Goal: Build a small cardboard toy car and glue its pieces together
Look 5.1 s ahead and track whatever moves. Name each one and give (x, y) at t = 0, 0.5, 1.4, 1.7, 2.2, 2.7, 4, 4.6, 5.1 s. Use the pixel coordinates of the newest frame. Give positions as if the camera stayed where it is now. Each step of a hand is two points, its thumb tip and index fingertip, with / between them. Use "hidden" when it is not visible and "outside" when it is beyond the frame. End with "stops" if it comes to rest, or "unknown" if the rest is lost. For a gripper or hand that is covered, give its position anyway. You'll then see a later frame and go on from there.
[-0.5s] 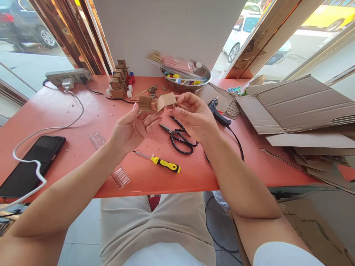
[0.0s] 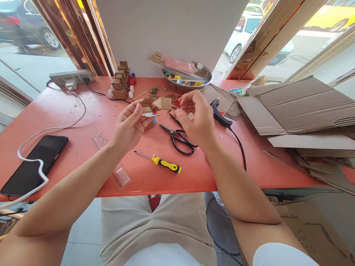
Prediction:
folded cardboard piece with white label: (145, 108) (158, 117) (150, 111) (150, 111) (149, 111) (149, 110) (157, 125) (157, 124) (160, 137)
bent plain cardboard strip: (163, 104) (167, 107) (163, 110) (162, 110) (163, 109) (171, 108) (162, 117) (161, 117) (165, 106)
left hand: (146, 98)/(147, 101) (163, 111)/(157, 111) (145, 105)/(150, 103) (144, 107)/(152, 103) (143, 105)/(150, 101) (145, 103)/(150, 106) (155, 113)/(157, 114) (155, 112)/(156, 113) (165, 128)/(163, 127)
right hand: (168, 111)/(170, 107) (159, 115)/(158, 103) (165, 116)/(155, 107) (169, 117)/(153, 111) (167, 115)/(154, 111) (169, 116)/(159, 108) (160, 124)/(152, 112) (163, 125)/(159, 119) (161, 116)/(167, 109)

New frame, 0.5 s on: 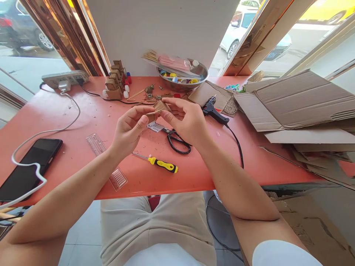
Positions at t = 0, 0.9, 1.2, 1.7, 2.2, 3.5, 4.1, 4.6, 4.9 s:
folded cardboard piece with white label: (152, 117) (145, 111) (145, 111) (144, 111) (143, 110) (152, 125) (153, 124) (155, 137) (153, 136)
bent plain cardboard strip: (161, 106) (156, 109) (156, 109) (157, 109) (164, 107) (156, 116) (155, 116) (159, 105) (155, 111)
left hand: (157, 110)/(151, 111) (139, 104)/(144, 103) (139, 107)/(146, 103) (137, 104)/(144, 101) (139, 102)/(144, 106) (150, 113)/(152, 113) (150, 112)/(151, 112) (161, 127)/(159, 126) (162, 119)/(152, 121)
right hand: (153, 114)/(152, 102) (160, 115)/(149, 106) (164, 116)/(147, 110) (162, 115)/(148, 110) (163, 115)/(152, 107) (155, 123)/(146, 112) (158, 124)/(154, 119) (156, 115)/(162, 108) (151, 121)/(157, 117)

